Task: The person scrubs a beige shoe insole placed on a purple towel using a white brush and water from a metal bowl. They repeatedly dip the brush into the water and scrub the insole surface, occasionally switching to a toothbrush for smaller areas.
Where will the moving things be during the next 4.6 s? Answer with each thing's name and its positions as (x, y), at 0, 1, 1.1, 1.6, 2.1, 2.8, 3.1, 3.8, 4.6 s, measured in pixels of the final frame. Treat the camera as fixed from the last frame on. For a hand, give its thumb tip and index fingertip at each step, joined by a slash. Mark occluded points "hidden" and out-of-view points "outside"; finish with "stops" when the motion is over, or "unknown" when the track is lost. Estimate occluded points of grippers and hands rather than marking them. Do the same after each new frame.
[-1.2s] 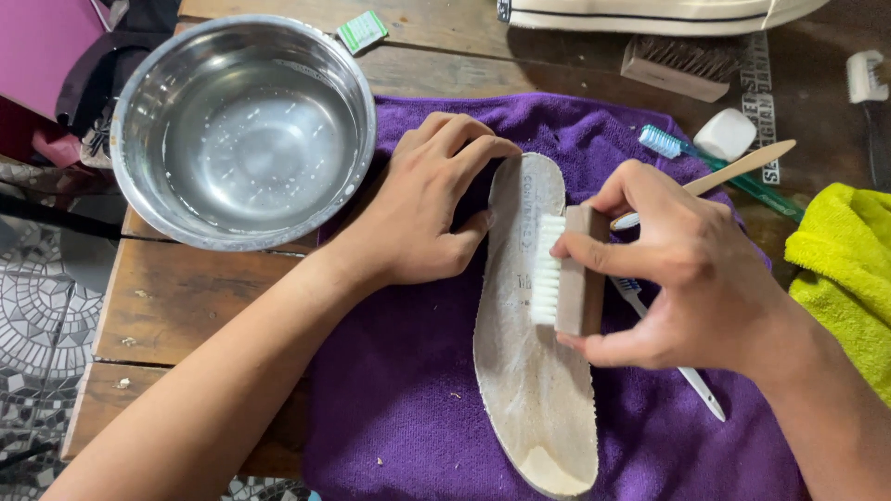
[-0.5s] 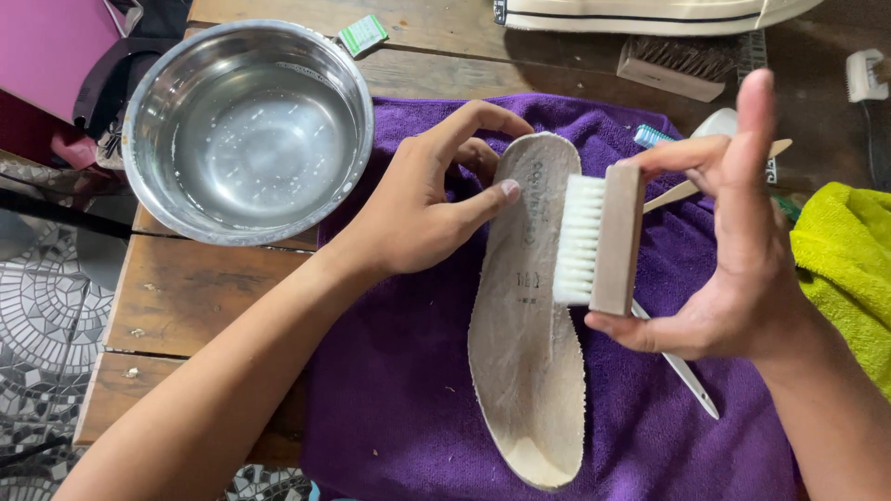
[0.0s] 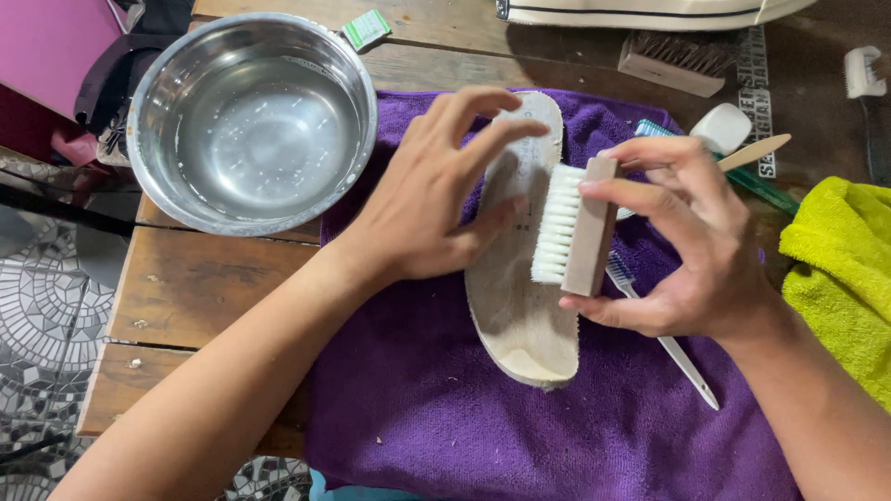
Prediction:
wooden scrub brush with white bristles: (576, 227) (555, 254) (549, 302) (553, 288) (562, 265) (567, 277) (573, 262) (570, 279) (559, 269)
left hand: (520, 205)/(546, 132) (491, 378)/(544, 163) stops
right hand: (557, 300)/(594, 186) (545, 315)/(556, 236) (546, 369)/(535, 284) (552, 351)/(532, 267) (545, 325)/(556, 253) (558, 332)/(558, 268) (569, 318)/(565, 247) (564, 336)/(552, 262) (560, 330)/(546, 244)

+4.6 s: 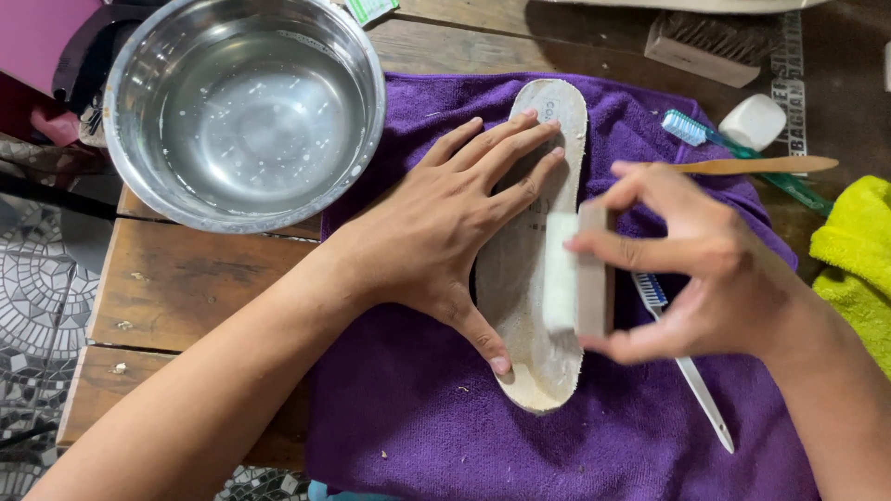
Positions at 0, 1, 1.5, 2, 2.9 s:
wooden scrub brush with white bristles: (579, 273) (562, 282) (640, 163) (369, 100) (298, 117)
beige shoe insole: (528, 248) (526, 249) (536, 250) (536, 254) (542, 263)
left hand: (502, 388)/(566, 160) (523, 331)/(552, 109) (506, 258)/(552, 108) (500, 233)/(561, 151) (504, 234)/(514, 199)
right hand: (576, 337)/(567, 247) (553, 353)/(556, 258) (626, 222)/(858, 40) (366, 203)/(378, 29) (268, 175)/(277, 80)

